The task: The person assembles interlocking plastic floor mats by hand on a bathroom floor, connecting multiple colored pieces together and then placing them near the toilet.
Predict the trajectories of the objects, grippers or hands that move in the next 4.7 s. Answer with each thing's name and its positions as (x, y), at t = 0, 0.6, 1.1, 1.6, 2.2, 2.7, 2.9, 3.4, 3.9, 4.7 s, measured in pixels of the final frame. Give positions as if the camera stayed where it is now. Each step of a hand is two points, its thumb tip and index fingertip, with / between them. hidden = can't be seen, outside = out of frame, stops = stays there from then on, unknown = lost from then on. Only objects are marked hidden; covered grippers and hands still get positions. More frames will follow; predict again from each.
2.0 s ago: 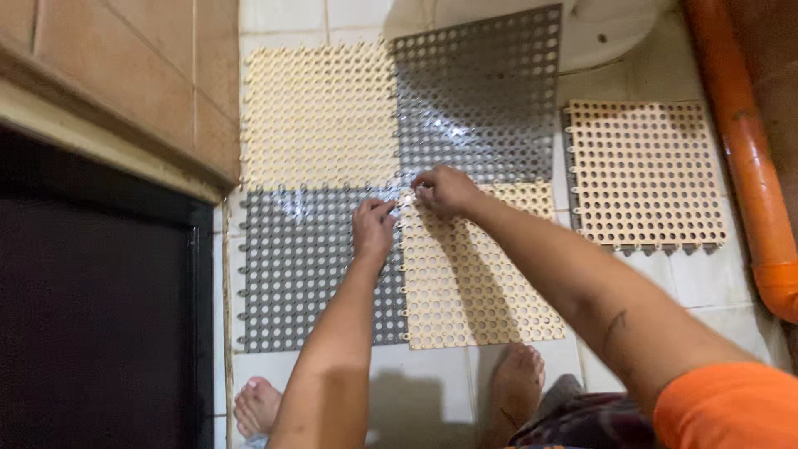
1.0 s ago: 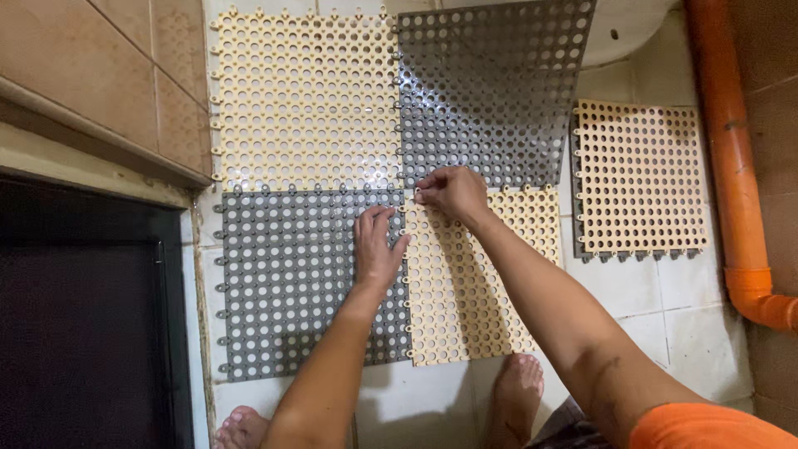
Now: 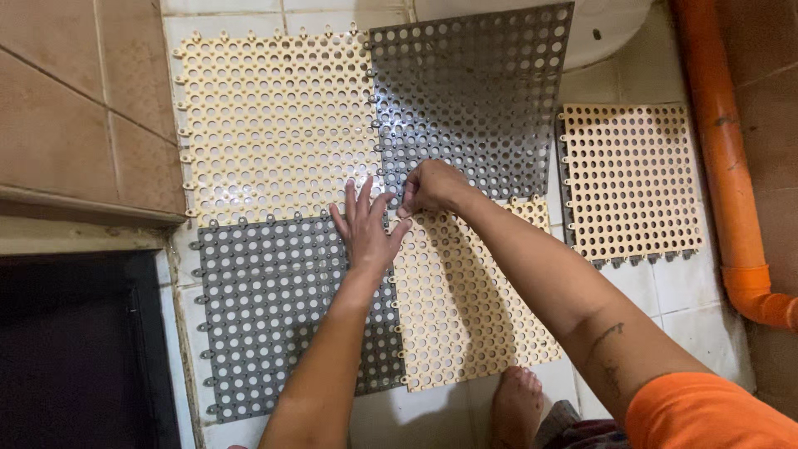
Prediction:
beige perforated mat tile: (474, 294) (471, 291) (475, 304) (491, 290) (686, 197) (652, 192) (646, 188) stops
gray perforated mat tile: (466, 112) (466, 112) (466, 112) (466, 112) (466, 112) (466, 112) (466, 112) (472, 187) (471, 179) (452, 169)
left hand: (408, 228)/(391, 200) (409, 219)/(390, 195) (397, 283)/(375, 243) (397, 286)/(370, 250) (391, 288)/(369, 250) (397, 293)/(368, 250) (390, 293)/(359, 256) (376, 181)/(371, 152) (395, 127)/(391, 95) (390, 151)/(377, 115)
right hand: (402, 215)/(411, 203) (410, 216)/(412, 197) (574, 274)/(576, 230) (593, 244)/(585, 243) (794, 257)/(767, 222) (621, 265)/(615, 269) (605, 201)/(612, 179) (475, 135)/(478, 94) (410, 137)/(405, 80) (399, 130)/(397, 68)

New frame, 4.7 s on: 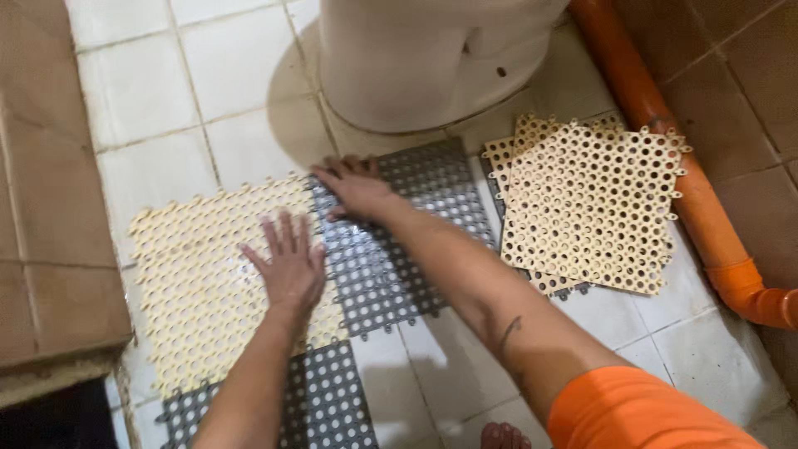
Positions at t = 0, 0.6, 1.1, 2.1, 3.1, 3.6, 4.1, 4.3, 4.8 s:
gray perforated mat tile: (405, 234) (391, 224) (376, 212) (363, 277) (367, 236) (372, 384) (474, 336) (420, 268) (407, 251)
left hand: (320, 247)/(301, 217) (294, 214)/(286, 190) (295, 211)/(290, 183) (298, 217)/(295, 190) (321, 286)/(308, 257) (316, 289)/(306, 257) (300, 284)/(308, 270) (253, 319)/(320, 301) (352, 332)/(336, 316)
right hand: (328, 223)/(311, 169) (321, 218)/(306, 165) (303, 165)/(314, 171) (377, 369)/(386, 344) (334, 232)/(327, 149) (412, 378)/(396, 366) (542, 144)/(555, 173) (493, 138)/(509, 131) (467, 182)/(469, 155)

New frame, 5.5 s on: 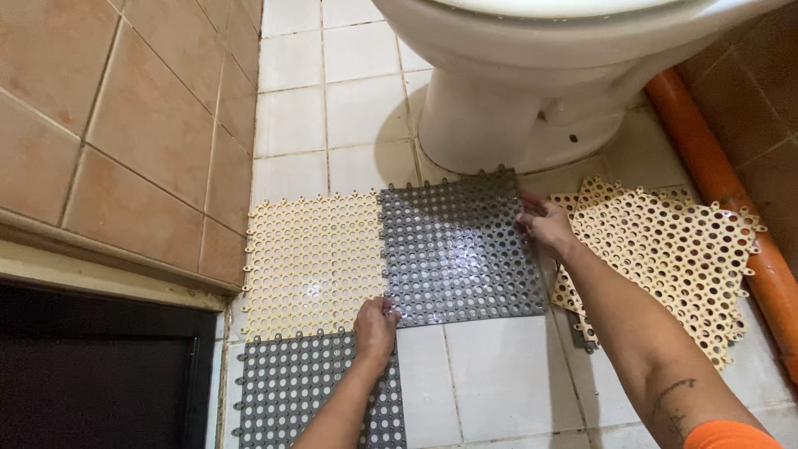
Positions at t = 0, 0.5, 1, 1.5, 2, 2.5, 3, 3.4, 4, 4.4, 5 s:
gray perforated mat tile: (459, 252) (461, 246) (459, 251) (463, 243) (462, 244) (463, 236) (460, 233) (464, 233) (462, 235) (464, 244) (474, 230)
left hand: (397, 315)/(388, 304) (394, 317)/(393, 310) (386, 318)/(386, 314) (398, 317)/(395, 312) (399, 306)/(375, 295) (400, 306)/(399, 309) (406, 310)/(403, 310) (408, 311)/(405, 310) (409, 308)/(407, 309) (409, 314)/(410, 315) (411, 299)/(388, 260)
right hand: (519, 217)/(524, 197) (524, 215)/(522, 192) (422, 291)/(418, 284) (406, 306)/(407, 301) (412, 308)/(412, 304) (415, 302)/(414, 299) (416, 305)/(415, 302) (417, 303)/(417, 301) (419, 308)/(418, 304) (422, 315)/(423, 312) (430, 301)/(432, 300)

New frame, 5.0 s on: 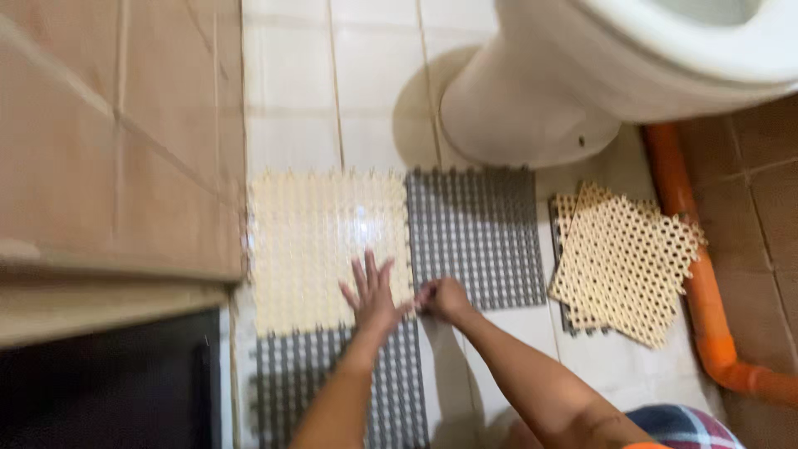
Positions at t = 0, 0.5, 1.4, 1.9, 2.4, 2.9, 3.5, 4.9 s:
left hand: (412, 306)/(390, 262) (416, 292)/(392, 248) (406, 174)/(403, 172) (403, 176)/(401, 175) (401, 175)/(397, 173) (401, 173)/(401, 174) (404, 175)/(399, 175) (406, 182)/(396, 166)
right hand: (420, 304)/(422, 303) (417, 177)/(414, 154) (409, 169)/(415, 165) (412, 175)/(418, 166) (412, 174)/(417, 167) (412, 173)/(410, 170) (411, 175)/(412, 170) (407, 166)/(410, 164)

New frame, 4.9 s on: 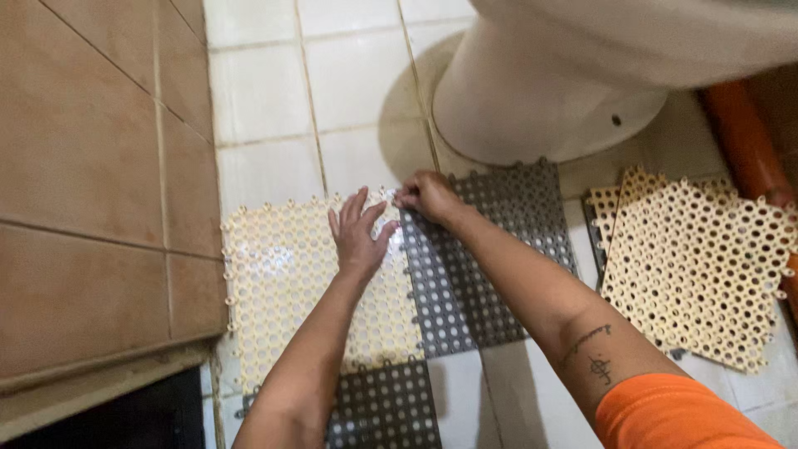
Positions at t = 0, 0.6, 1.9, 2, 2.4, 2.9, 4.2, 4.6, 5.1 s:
gray perforated mat tile: (489, 258) (492, 266) (489, 276) stops
beige perforated mat tile: (320, 288) (320, 288) (320, 288) (320, 288) (320, 288) (320, 288) (319, 312) (323, 329) (315, 330)
gray perforated mat tile: (355, 414) (355, 414) (355, 414) (355, 414) (355, 414) (355, 414) outside outside outside
left hand: (400, 224)/(386, 207) (396, 229)/(386, 225) (401, 392)/(399, 364) (397, 390)/(402, 361) (388, 408)/(403, 378) (389, 408)/(406, 364) (395, 390)/(414, 373) (413, 400)/(429, 380) (410, 394)/(425, 373)
right hand: (401, 201)/(405, 197) (401, 233)/(407, 224) (439, 355)/(433, 365) (427, 362)/(419, 371) (424, 361)/(419, 373) (428, 378)/(424, 385) (433, 370)/(428, 369) (448, 375)/(448, 380) (444, 372)/(444, 377)

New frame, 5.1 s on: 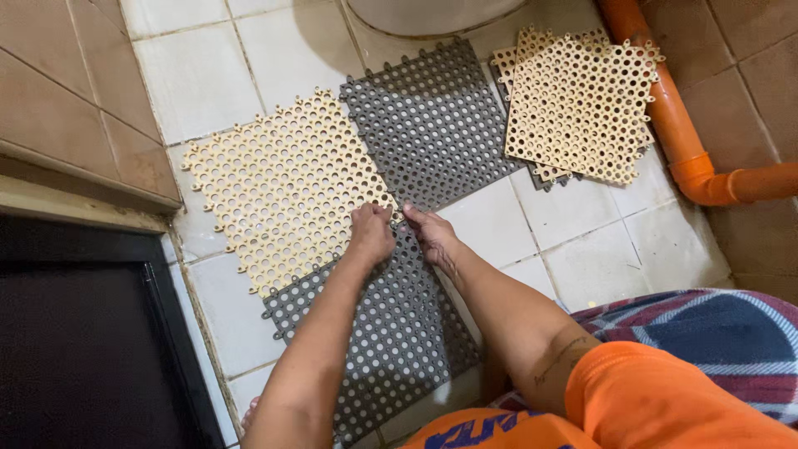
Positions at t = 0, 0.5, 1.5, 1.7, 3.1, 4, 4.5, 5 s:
gray perforated mat tile: (430, 128) (430, 128) (425, 121) (427, 127) (399, 72) (397, 102) (405, 100) (428, 90)
beige perforated mat tile: (289, 191) (309, 194) (295, 177) (294, 180) (270, 177) (298, 200) stops
gray perforated mat tile: (370, 334) (389, 333) (379, 324) (378, 322) (398, 327) (397, 322) (385, 329) (383, 333)
left hand: (381, 228)/(391, 211) (394, 219)/(395, 216) (401, 148)/(375, 91) (401, 141)/(395, 100) (451, 194)/(458, 188) (410, 198)/(423, 189) (421, 191)/(430, 192) (425, 198)/(433, 201)
right hand: (407, 206)/(408, 214) (416, 211)/(416, 221) (403, 205)/(411, 206) (403, 204)/(410, 204) (410, 214)/(417, 197) (415, 220)/(412, 220) stops

